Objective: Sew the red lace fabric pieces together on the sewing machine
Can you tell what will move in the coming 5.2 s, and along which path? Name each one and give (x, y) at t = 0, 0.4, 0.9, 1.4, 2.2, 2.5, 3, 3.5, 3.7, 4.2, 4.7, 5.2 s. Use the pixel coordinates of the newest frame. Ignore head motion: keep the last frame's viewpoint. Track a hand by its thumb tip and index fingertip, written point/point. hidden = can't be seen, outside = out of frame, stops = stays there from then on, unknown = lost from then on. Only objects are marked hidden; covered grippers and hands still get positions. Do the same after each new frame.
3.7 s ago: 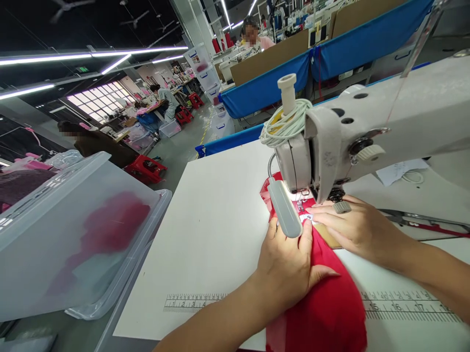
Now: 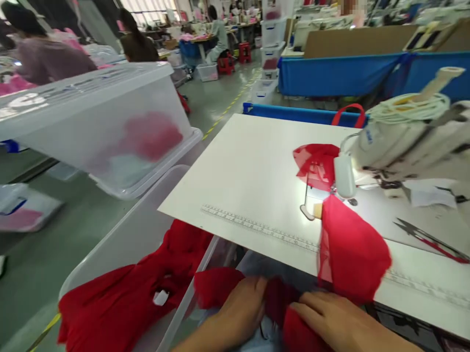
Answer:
red lace fabric piece: (352, 249) (344, 243) (346, 244) (339, 232) (351, 246) (343, 250) (342, 253) (328, 252) (336, 257) (338, 256) (339, 253) (343, 250)
red lace fabric piece: (286, 311) (296, 302) (308, 290) stops
left hand: (258, 302)/(271, 292) (352, 299)/(342, 296) (315, 243)/(320, 241) (396, 247)/(371, 256) (333, 235)/(336, 224) (323, 237)/(323, 224) (334, 208)/(336, 219) (352, 220)/(334, 225) (350, 219)/(338, 228) (354, 219)/(341, 227) (340, 216)/(335, 221) (341, 230)/(337, 229)

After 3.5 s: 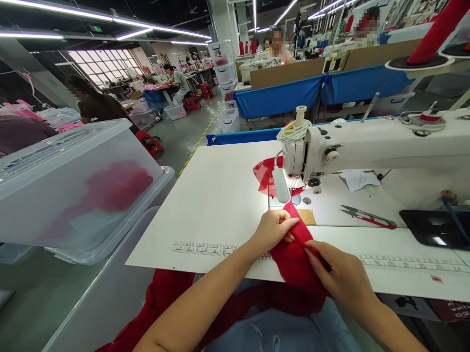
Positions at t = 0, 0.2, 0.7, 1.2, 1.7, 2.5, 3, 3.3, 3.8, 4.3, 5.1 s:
red lace fabric piece: (297, 254) (305, 257) (307, 256) (308, 252) (310, 249) (307, 256) (308, 252) (305, 254) (305, 255) (306, 253) (305, 249)
left hand: (300, 220)/(288, 229) (299, 220)/(292, 230) (301, 219)/(294, 229) (293, 219)/(288, 225) (295, 231)/(291, 232) (284, 223)/(285, 228) (289, 208)/(288, 214) (287, 216)/(287, 213) (284, 215)/(290, 206) (286, 213)/(289, 204) (284, 210)/(288, 205)
right hand: (312, 250)/(303, 248) (310, 235)/(312, 238) (309, 224)/(311, 232) (314, 220)/(318, 228) (331, 221)/(318, 217) (300, 218)/(287, 214) (308, 219)/(293, 215) (308, 219)/(293, 215) (309, 217)/(295, 214) (308, 214)/(296, 211) (310, 212)/(296, 207)

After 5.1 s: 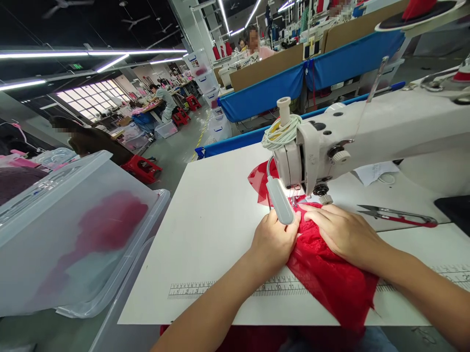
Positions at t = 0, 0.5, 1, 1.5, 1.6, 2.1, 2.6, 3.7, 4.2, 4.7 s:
red lace fabric piece: (327, 266) (331, 266) (330, 264) (331, 265) (331, 266) (333, 265) (330, 256) (330, 257) (329, 256) (326, 241)
left hand: (292, 226)/(296, 216) (313, 250)/(300, 215) (318, 259)/(297, 232) (322, 262)/(302, 223) (322, 267)/(301, 225) (319, 262)/(301, 220) (313, 246)/(298, 214) (326, 269)/(303, 226) (323, 262)/(302, 222) (314, 250)/(300, 216)
right hand: (324, 222)/(305, 218) (321, 222)/(304, 216) (316, 226)/(302, 221) (324, 228)/(312, 231) (326, 227)/(313, 232) (328, 225)/(311, 229) (325, 216)/(309, 221) unknown

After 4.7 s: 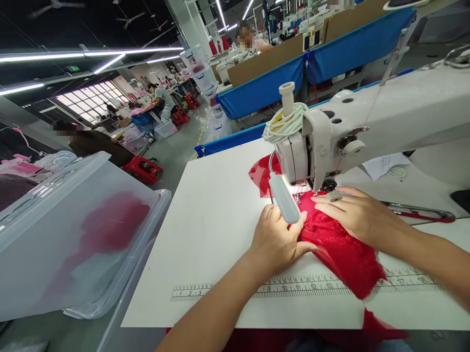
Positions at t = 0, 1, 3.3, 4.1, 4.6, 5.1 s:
red lace fabric piece: (334, 240) (334, 248) (319, 224) (328, 235) (321, 229) (326, 206)
left hand: (322, 249)/(305, 213) (326, 256)/(308, 220) (305, 234)/(301, 243) (314, 247)/(324, 232) (289, 234)/(304, 234) (289, 212)/(283, 215)
right hand: (337, 208)/(319, 213) (338, 215)/(320, 225) (348, 210)/(331, 214) (339, 221)/(337, 230) (334, 217)/(326, 219) (348, 200)/(345, 197)

